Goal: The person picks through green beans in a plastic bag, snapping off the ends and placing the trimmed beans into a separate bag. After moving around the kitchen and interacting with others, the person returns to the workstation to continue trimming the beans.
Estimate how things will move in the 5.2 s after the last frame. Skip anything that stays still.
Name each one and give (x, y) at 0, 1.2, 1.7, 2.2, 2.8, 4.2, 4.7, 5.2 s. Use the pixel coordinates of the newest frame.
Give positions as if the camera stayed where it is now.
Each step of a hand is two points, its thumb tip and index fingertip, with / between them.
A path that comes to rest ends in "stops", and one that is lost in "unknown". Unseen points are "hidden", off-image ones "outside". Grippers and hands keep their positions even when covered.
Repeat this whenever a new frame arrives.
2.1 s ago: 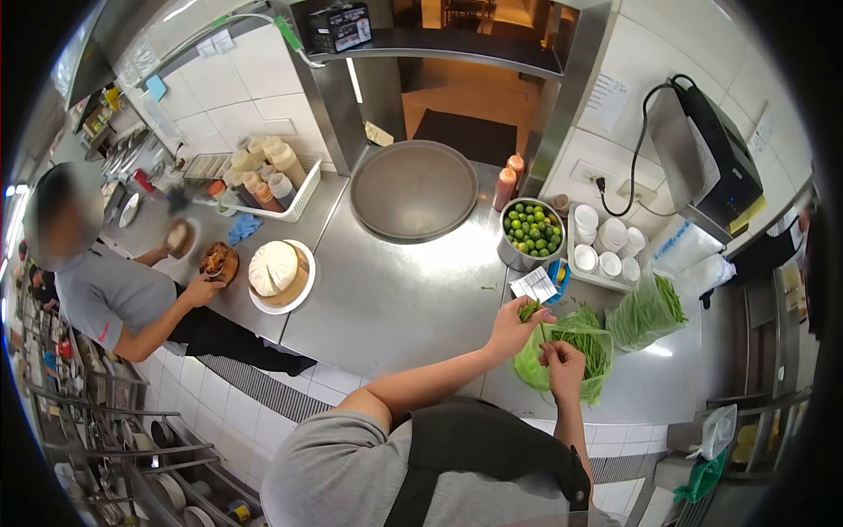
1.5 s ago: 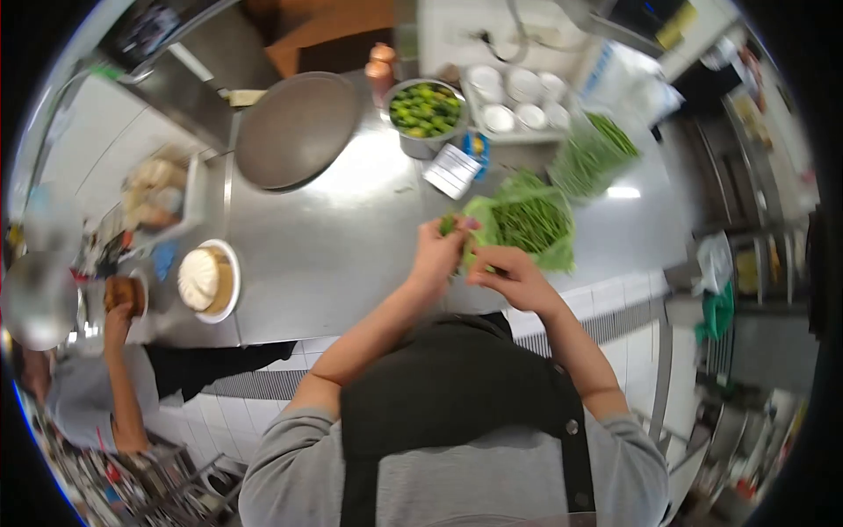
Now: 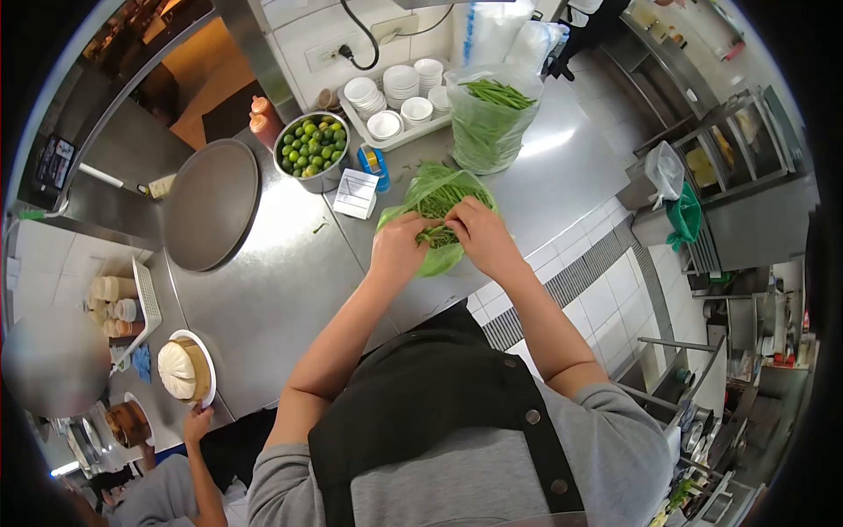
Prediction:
handful of green beans: (411, 235) (347, 265) (383, 298) (394, 312) (398, 246) (322, 275) (361, 265) (399, 234)
left hand: (431, 235)/(436, 222) (358, 242)/(364, 243) (385, 273)/(390, 281) (405, 286)/(417, 290) (416, 253)/(407, 236) (338, 287)/(323, 279) (378, 273)/(359, 264) (416, 228)/(396, 229)
right hand: (455, 223)/(456, 221) (381, 271)/(386, 268) (457, 218)/(458, 200) (484, 214)/(482, 210) (426, 244)/(430, 241) (375, 246)/(373, 239) (396, 288)/(388, 280) (439, 241)/(444, 243)

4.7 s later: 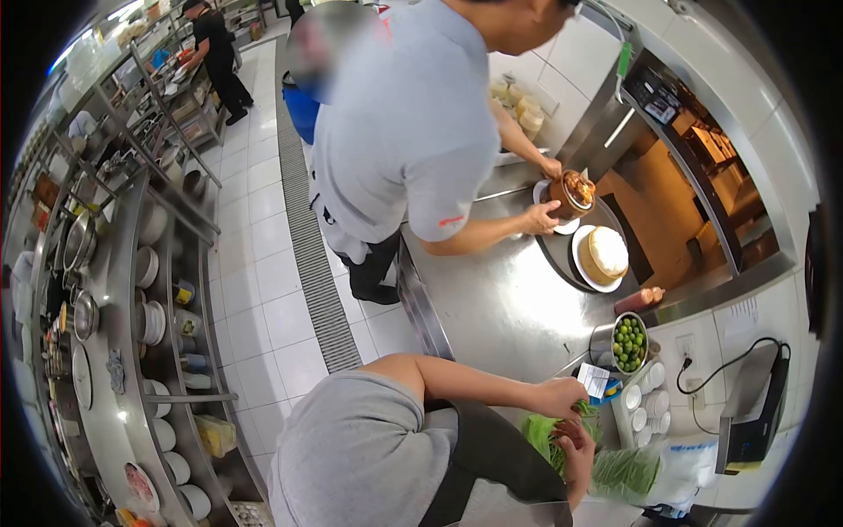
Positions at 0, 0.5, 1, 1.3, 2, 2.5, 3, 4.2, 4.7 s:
light green plastic bag of beans: (553, 443) (553, 443) (563, 446) (564, 453) (568, 452) (591, 470) (591, 470) (573, 455) (578, 456)
handful of green beans: (581, 407) (593, 431) (564, 447) (530, 474) (542, 466) (595, 465) (604, 460) (542, 457) (542, 476)
left hand: (575, 420)/(579, 405) (598, 443)/(595, 428) (574, 458)/(572, 456) (549, 467)/(552, 470) (562, 456)/(565, 462) (594, 484)/(594, 480) (608, 477)/(608, 471) (570, 441)/(559, 446) (558, 480)/(549, 481)
right hand: (562, 432)/(563, 424) (580, 457)/(576, 459) (566, 470)/(563, 476) (577, 481)/(578, 476) (564, 475)/(571, 469) (601, 490)/(602, 486) (606, 490)/(600, 482) (573, 461)/(578, 454) (573, 461)/(575, 464)

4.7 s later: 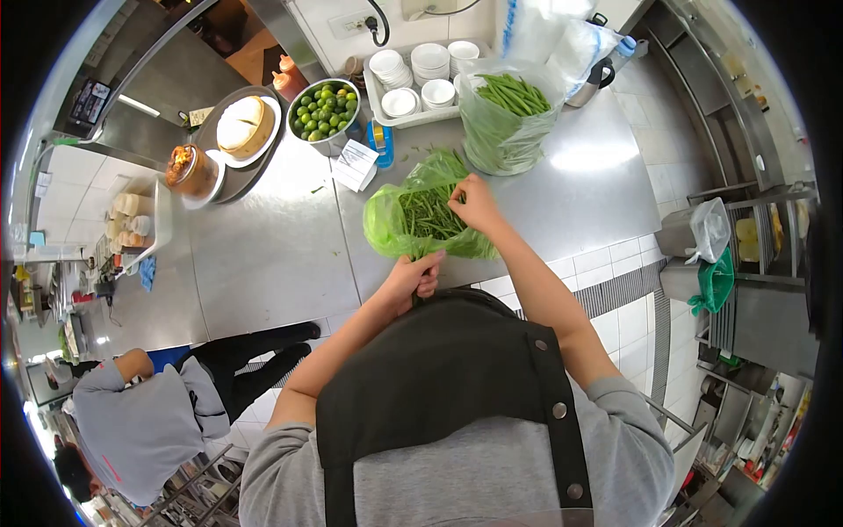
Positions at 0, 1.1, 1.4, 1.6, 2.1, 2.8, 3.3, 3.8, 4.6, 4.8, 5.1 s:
handful of green beans: (421, 281) (413, 199) (371, 190) (372, 189) (331, 198) (383, 191) (380, 209) (410, 208) (412, 208) (413, 207) (418, 214)
left hand: (440, 256)/(437, 268) (429, 197)/(418, 192) (392, 178)/(390, 180) (392, 177)/(390, 177) (344, 180)/(344, 185) (412, 178)/(411, 180) (389, 192)/(395, 202) (439, 196)/(445, 198) (443, 200)/(449, 196) (447, 203)/(452, 195) (433, 187)/(445, 186)
right hand: (451, 202)/(458, 200) (459, 174)/(463, 173) (446, 214)/(448, 209) (430, 202)/(430, 200) (452, 197)/(448, 194) (438, 210)/(435, 211) (511, 161)/(499, 159) (504, 167)/(493, 162) (489, 167)/(476, 168) (493, 165)/(483, 163) (486, 175)/(476, 175)

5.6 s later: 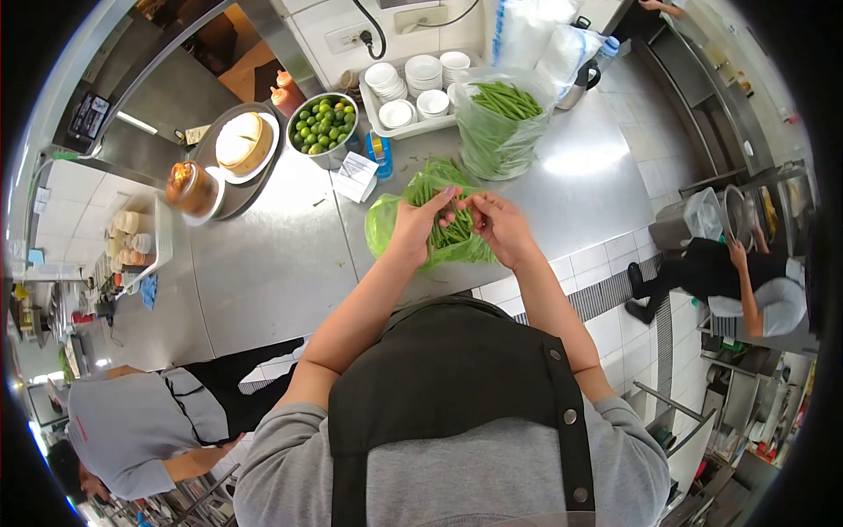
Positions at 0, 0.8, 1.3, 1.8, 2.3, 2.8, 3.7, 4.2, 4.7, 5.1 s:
handful of green beans: (420, 202) (389, 213) (367, 206) (396, 217) (384, 223) (476, 98) hidden hidden hidden hidden
left hand: (452, 189)/(456, 191) (421, 204)/(420, 198) (400, 204)/(398, 201) (428, 228)/(425, 223) (413, 232)/(413, 230) (507, 102)/(493, 103) (517, 85)/(515, 67) (713, 130)/(710, 123) (795, 202)/(799, 170) unknown
right hand: (475, 198)/(465, 202) (432, 224)/(429, 225) (448, 231)/(454, 218) (437, 210)/(436, 207) (413, 215)/(421, 218) (438, 268)/(454, 269) (669, 357)/(664, 361) (714, 297)/(714, 303) (678, 323)/(677, 326) (717, 270)/(716, 273)

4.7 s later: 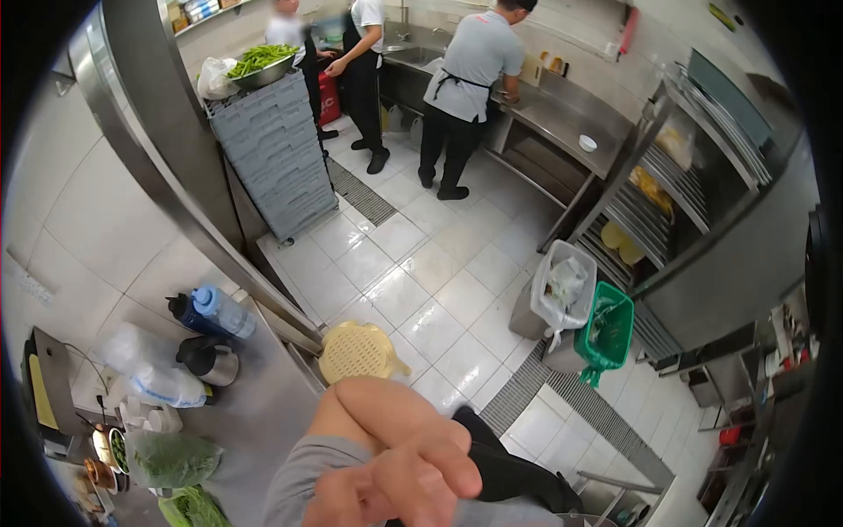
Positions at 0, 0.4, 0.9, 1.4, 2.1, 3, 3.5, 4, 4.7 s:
left hand: outside (613, 270)/(555, 203) (568, 130)/(536, 70) (431, 51)/(388, 29) (403, 187)/(374, 181) (375, 184)/(361, 199) (431, 261)/(439, 275) (489, 363)/(490, 377) (547, 383)/(549, 381)
right hand: (530, 480)/(529, 484) (587, 366)/(587, 369) (510, 275)/(512, 275) (496, 239)/(500, 242) (438, 152)/(439, 154) (447, 167)/(449, 165) (428, 179)/(433, 176) (437, 265)/(437, 258) (428, 309)/(424, 304)

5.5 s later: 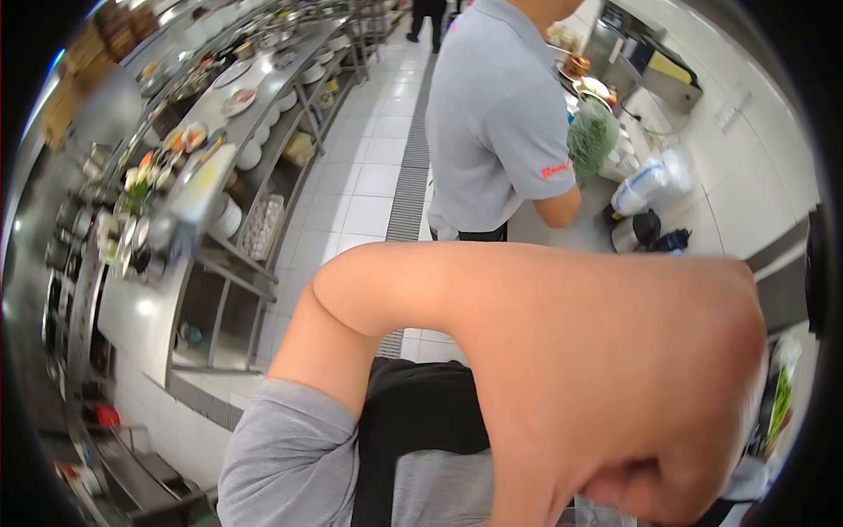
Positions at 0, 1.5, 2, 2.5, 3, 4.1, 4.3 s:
left hand: outside/(584, 454) (496, 397)/(490, 426) (608, 503)/(585, 477) (571, 387)/(548, 384) (578, 340)/(569, 341) (576, 379)/(567, 372) (532, 347)/(520, 341)
right hand: (510, 351)/(511, 355) (459, 451)/(457, 457) (551, 391)/(551, 393) (701, 500)/(699, 493) (770, 376)/(769, 381) (593, 406)/(590, 409) (618, 315)/(617, 317)

